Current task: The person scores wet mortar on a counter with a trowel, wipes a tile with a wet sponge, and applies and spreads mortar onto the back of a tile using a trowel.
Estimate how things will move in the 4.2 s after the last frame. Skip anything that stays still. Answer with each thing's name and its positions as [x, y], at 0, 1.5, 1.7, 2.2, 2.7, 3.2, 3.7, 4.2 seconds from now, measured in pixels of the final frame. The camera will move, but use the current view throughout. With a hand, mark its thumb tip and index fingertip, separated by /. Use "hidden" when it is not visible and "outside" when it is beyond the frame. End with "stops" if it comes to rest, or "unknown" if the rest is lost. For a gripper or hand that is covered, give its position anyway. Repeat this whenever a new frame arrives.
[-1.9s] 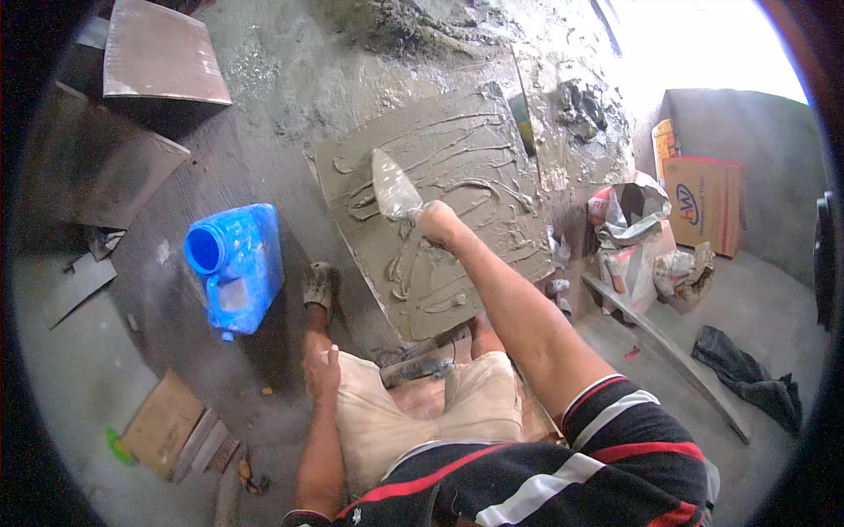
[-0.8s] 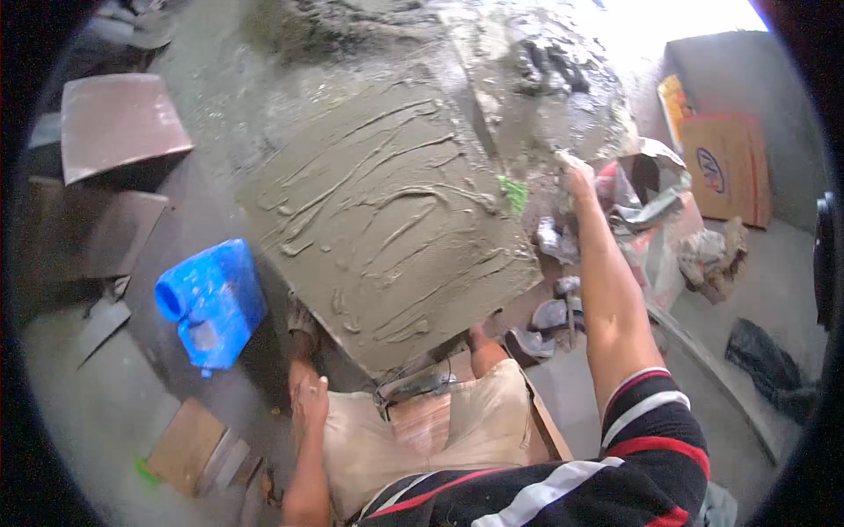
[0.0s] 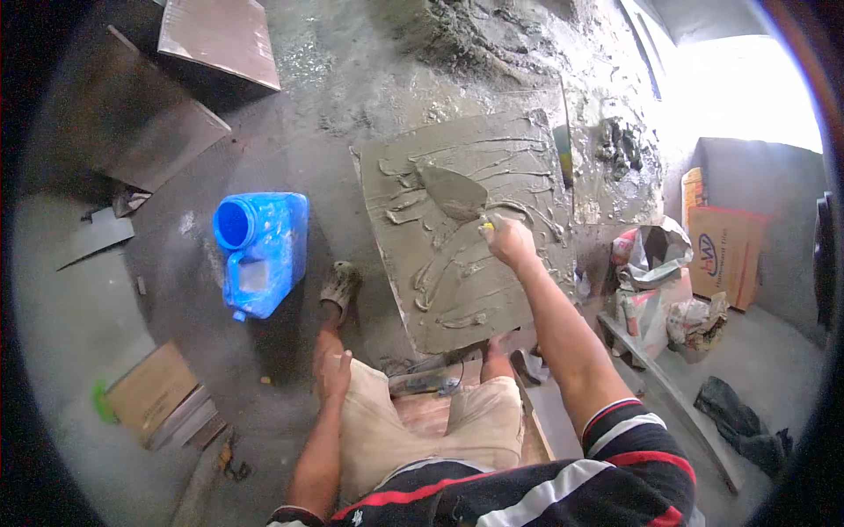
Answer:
pointed metal trowel: [458, 196] [438, 208] [405, 196] [429, 238] [546, 285] [569, 286] [555, 324] [563, 318]
left hand: [348, 352]/[332, 347] [349, 352]/[335, 345] [342, 353]/[326, 348] [360, 322]/[354, 318] [385, 269]/[398, 282] [381, 245]/[376, 256] [403, 309]/[402, 320] [406, 316]/[408, 330]
right hand: [488, 227]/[494, 223] [457, 238]/[457, 249] [422, 228]/[428, 234] [454, 271]/[461, 279] [554, 323]/[547, 324] [569, 317]/[567, 316] [553, 357]/[555, 360] [562, 351]/[561, 352]

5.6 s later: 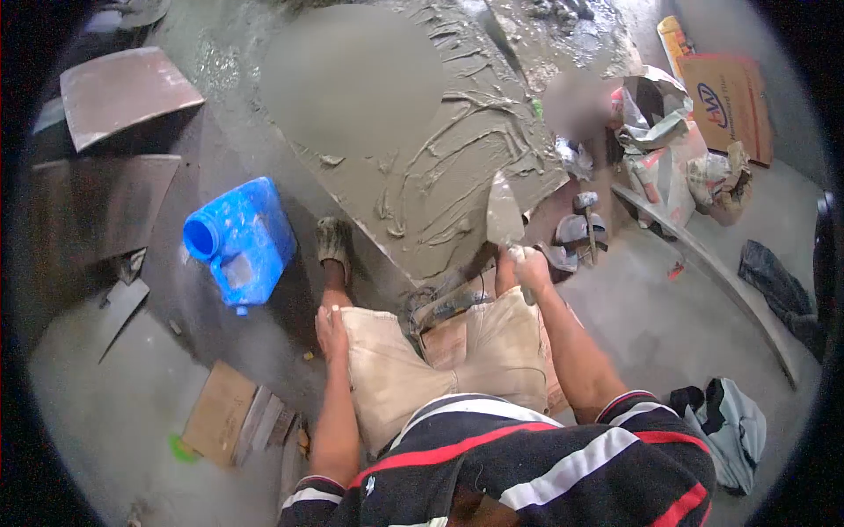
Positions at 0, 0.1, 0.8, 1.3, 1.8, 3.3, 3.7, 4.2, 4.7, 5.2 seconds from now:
pointed metal trowel: [504, 216] [491, 237] [415, 225] [364, 130] [378, 159] [577, 85] stops
large square mortar-coated tile: [422, 142] [422, 142] [422, 142] [422, 142] [422, 142] [422, 142] [422, 132] [416, 136] [404, 145] [388, 207]
left hand: [334, 307]/[323, 306] [334, 309]/[325, 307] [336, 311]/[322, 310] [331, 313]/[318, 313] [329, 309]/[317, 308] [321, 209]/[330, 213] [322, 192]/[334, 190] [320, 179]/[332, 175] [273, 179]/[284, 176] [241, 214]/[258, 211]
right hand: [509, 253]/[516, 254] [506, 269]/[510, 278] [440, 253]/[448, 250] [417, 141]/[420, 139] [407, 183]/[421, 182] [586, 79]/[574, 89] [558, 128]/[554, 131] [534, 106]/[531, 101] [540, 144]/[534, 148] [543, 205]/[532, 212]

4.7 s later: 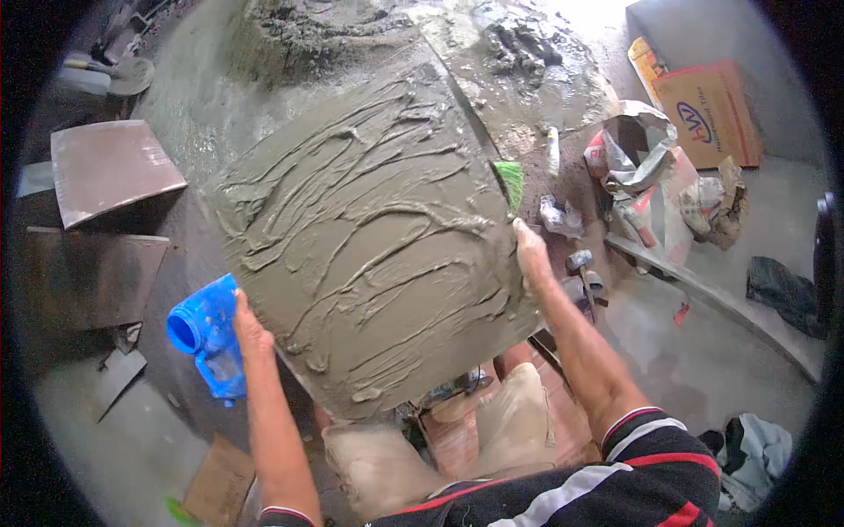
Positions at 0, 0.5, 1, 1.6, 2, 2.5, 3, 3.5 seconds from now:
large square mortar-coated tile: [376, 237] [363, 308] [403, 328] [432, 344] [436, 342] [438, 327] [443, 293] [414, 263]
left hand: [240, 288]/[253, 282] [214, 320]/[231, 316] [254, 300]/[272, 301] [284, 304]/[303, 308] [282, 307]/[300, 311] [188, 367]/[241, 354] [215, 385]/[219, 374] [174, 280]/[163, 281]
right hand: [516, 225]/[511, 229] [520, 300]/[510, 306] [556, 329]/[547, 335] [589, 338]/[581, 346] [598, 355]/[596, 359] [631, 320]/[624, 320] [634, 287]/[624, 282] [645, 292]/[630, 287]

